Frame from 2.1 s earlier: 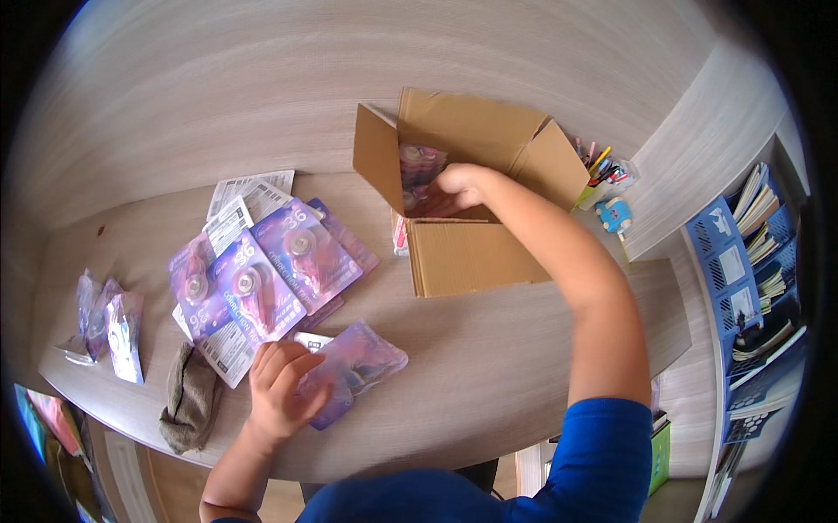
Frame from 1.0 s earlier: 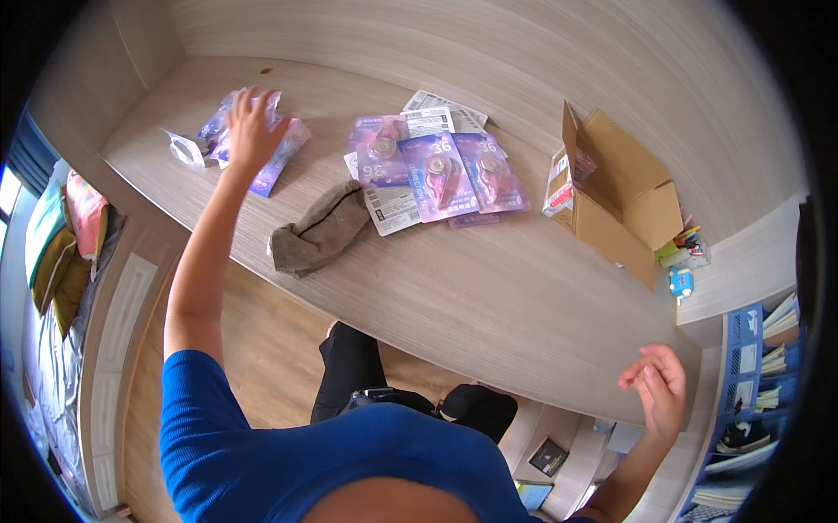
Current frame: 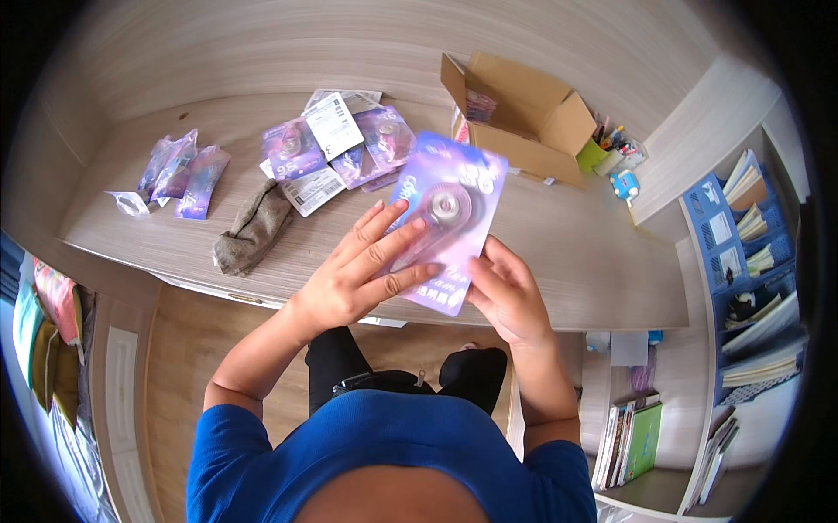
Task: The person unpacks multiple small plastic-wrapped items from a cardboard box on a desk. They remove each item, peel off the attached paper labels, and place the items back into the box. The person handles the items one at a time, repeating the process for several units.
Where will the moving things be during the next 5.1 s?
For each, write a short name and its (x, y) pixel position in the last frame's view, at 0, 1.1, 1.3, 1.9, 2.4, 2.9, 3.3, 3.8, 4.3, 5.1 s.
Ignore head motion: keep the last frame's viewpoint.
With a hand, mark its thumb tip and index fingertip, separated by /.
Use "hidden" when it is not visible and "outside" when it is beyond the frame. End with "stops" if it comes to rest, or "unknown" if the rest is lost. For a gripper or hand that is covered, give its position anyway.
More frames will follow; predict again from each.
purple blister package: (441, 222) (463, 314) (467, 276) (474, 251) (486, 259) (487, 260) (491, 260) (499, 258) (476, 247) (467, 251)
pink correction tape dispenser: (439, 216) (456, 314) (452, 265) (460, 248) hidden hidden hidden hidden hidden hidden
left hand: (382, 257)/(424, 249) (434, 273)/(445, 258) (462, 287)/(464, 246) (466, 271)/(481, 242) (478, 279)/(481, 250) (470, 280)/(476, 248) (469, 283)/(474, 253) (482, 295)/(482, 265) (471, 278)/(458, 265) (448, 256)/(451, 246)
right hand: (474, 258)/(455, 232) (482, 297)/(491, 274) (484, 268)/(481, 272) (503, 271)/(491, 265) (487, 284)/(488, 267) (486, 285)/(486, 270) (485, 284)/(486, 271) (500, 278)/(496, 266) (474, 266)/(478, 253) (479, 263)/(476, 260)

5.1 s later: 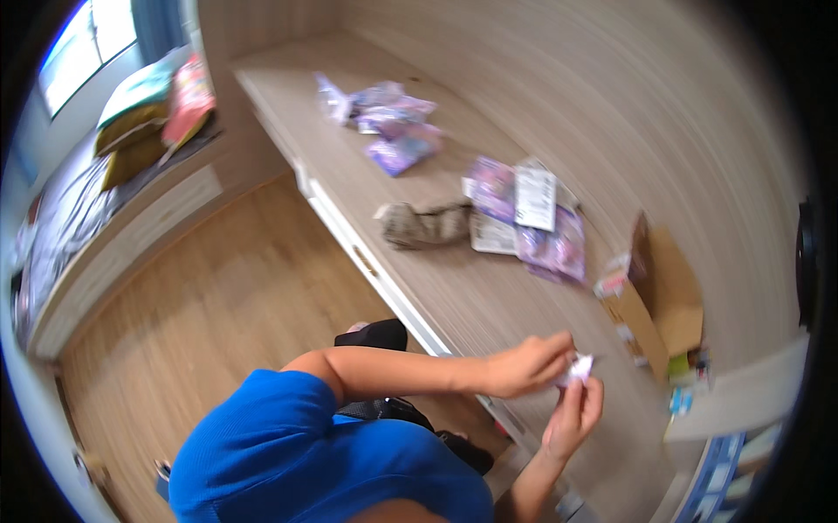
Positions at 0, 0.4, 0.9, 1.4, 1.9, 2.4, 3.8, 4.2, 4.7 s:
purple blister package: (576, 369) (573, 356) (574, 357) (580, 350) (577, 345) (586, 336) (583, 329) (585, 349) (572, 338)
left hand: (566, 363)/(570, 357) (563, 341)/(568, 335) (573, 330)/(577, 338) (568, 337)/(576, 336) (560, 344)/(573, 338) (570, 334)/(582, 322) (612, 297)/(597, 303) (599, 338)/(601, 325) (570, 333)/(572, 320)
right hand: (575, 383)/(574, 379) (572, 362)/(574, 356) (575, 368)/(572, 368) (575, 354)/(591, 351) (568, 340)/(577, 335) (579, 334)/(589, 329) (594, 344)/(588, 337) (600, 342)/(612, 328) (593, 336)/(605, 332)

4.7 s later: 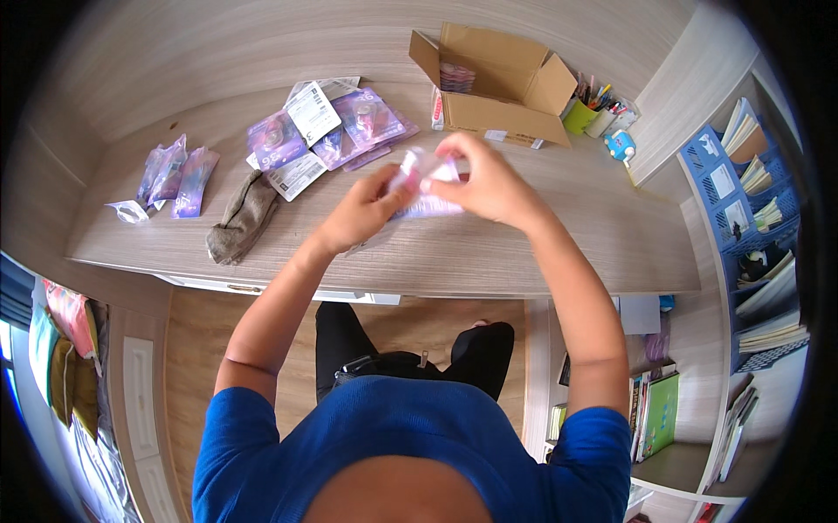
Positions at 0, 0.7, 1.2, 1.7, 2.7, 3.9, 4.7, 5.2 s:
purple blister package: (422, 190) (414, 178) (423, 187) (435, 222) (424, 226) (430, 233) (441, 249) (429, 232)
pink correction tape dispenser: hidden (395, 157) (385, 147) (399, 164) (425, 194) (428, 202) (442, 211) (450, 200)
left hand: (413, 188)/(412, 175) (401, 166)/(402, 162) (379, 148)/(404, 148) (412, 185)/(421, 193) (411, 190)/(413, 187) (420, 216)/(425, 209) (416, 264)/(428, 257) (386, 252)/(391, 230)
right hand: (436, 171)/(449, 156) (430, 178)/(430, 177) (461, 181)/(450, 163) (428, 198)/(437, 186) (427, 209)/(426, 189) (440, 200)/(434, 179) (448, 210)/(440, 203) (452, 201)/(459, 196)

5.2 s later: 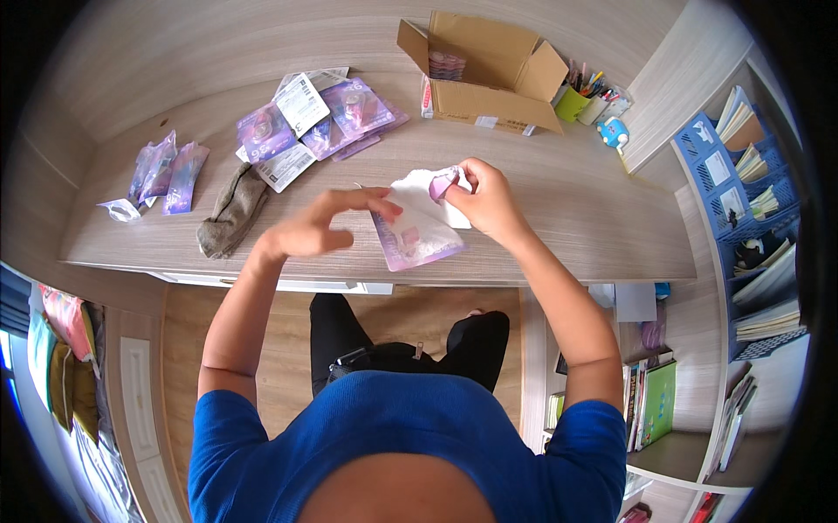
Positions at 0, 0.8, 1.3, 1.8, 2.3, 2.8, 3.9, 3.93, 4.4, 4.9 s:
purple blister package: (419, 220) (404, 209) (409, 198) (410, 196) (404, 202) (423, 201) (418, 175) (419, 175) (415, 176) (425, 174)
pink correction tape dispenser: (440, 187) (422, 178) (411, 173) (398, 175) (406, 176) (425, 177) (484, 61) (479, 64) hidden hidden
left hand: (375, 241)/(380, 218) (403, 190)/(398, 168) (385, 195)/(385, 151) (397, 187)/(384, 186) (395, 186)/(398, 188) (406, 198)/(407, 186) (380, 180)/(382, 169) (379, 179)/(381, 169) (380, 183)/(380, 172) (400, 208)/(412, 183)
right hand: (442, 188)/(450, 183) (420, 200)/(422, 185) (446, 168)/(442, 163) (433, 158)/(433, 144) (404, 200)/(416, 175) (406, 190)/(431, 174) (489, 59)/(491, 60) (481, 61)/(484, 62) (450, 95)/(450, 94) (514, 71)/(504, 68)

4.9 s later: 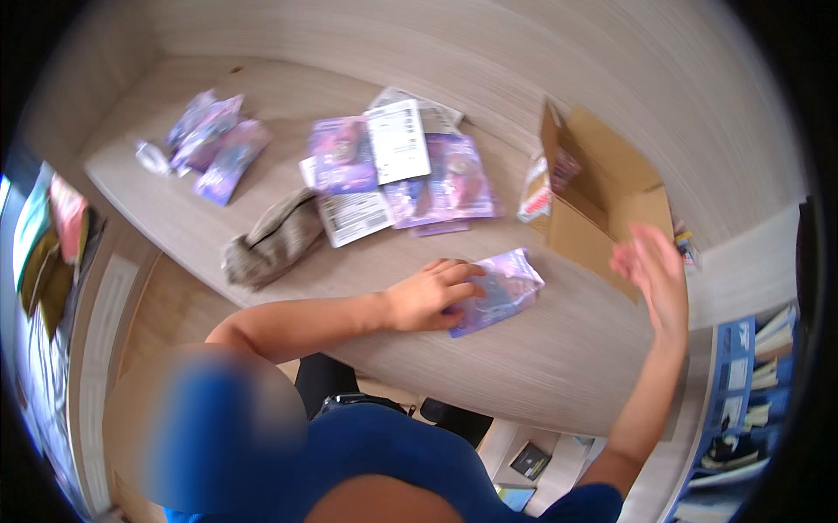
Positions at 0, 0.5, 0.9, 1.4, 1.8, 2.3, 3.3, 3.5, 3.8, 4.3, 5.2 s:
purple blister package: (495, 290) (312, 149) (213, 121) (225, 112) stops
purple blister package: (342, 153) (342, 153) (342, 153) (334, 143) (455, 230) (499, 365) (512, 395) (510, 391) (509, 391) (506, 388) (499, 365)
left hand: (454, 314)/(479, 296) (276, 190)/(282, 153) (205, 117)/(204, 95) (347, 150)/(322, 115) (397, 219)/(414, 181) (483, 389)/(508, 372) (499, 398)/(504, 371) (486, 385)/(493, 363) (490, 393)/(500, 370) (486, 390)/(497, 369) (493, 373)/(500, 341)
right hand: (637, 239)/(626, 224) (615, 414)/(611, 400) (578, 458)/(571, 446) (540, 470)/(528, 463) (533, 417)/(527, 394) (529, 390)/(522, 380) (517, 407)/(520, 396) (513, 411)/(518, 400) (512, 405)/(516, 394) (507, 398)/(508, 388) (508, 370)/(515, 351)

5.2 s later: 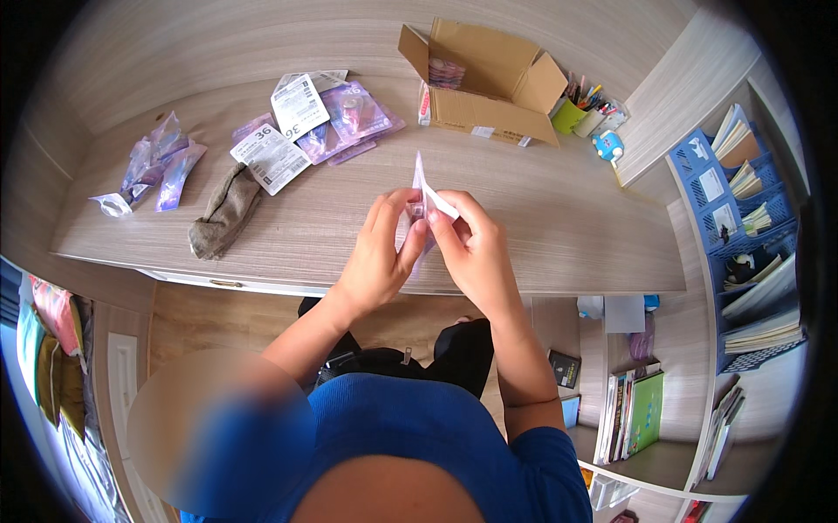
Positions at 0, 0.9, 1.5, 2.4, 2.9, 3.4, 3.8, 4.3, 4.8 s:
purple blister package: (423, 212) (443, 232) (442, 232) (437, 218) (438, 222) (433, 228) (442, 223) (436, 191) (436, 186)
left hand: (427, 228)/(416, 194) (413, 196)/(428, 189) (429, 223)/(427, 203) (434, 218)/(428, 187) (437, 223)/(436, 192) (440, 229)/(438, 194) (438, 221)/(439, 197) (428, 205)/(426, 172) (419, 209)/(423, 177)
right hand: (435, 216)/(435, 198) (464, 196)/(474, 170) (455, 205)/(450, 192) (457, 194)/(461, 149) (445, 205)/(440, 179) (452, 201)/(449, 183) (450, 207)/(445, 186) (437, 187)/(440, 161) (430, 191)/(450, 172)

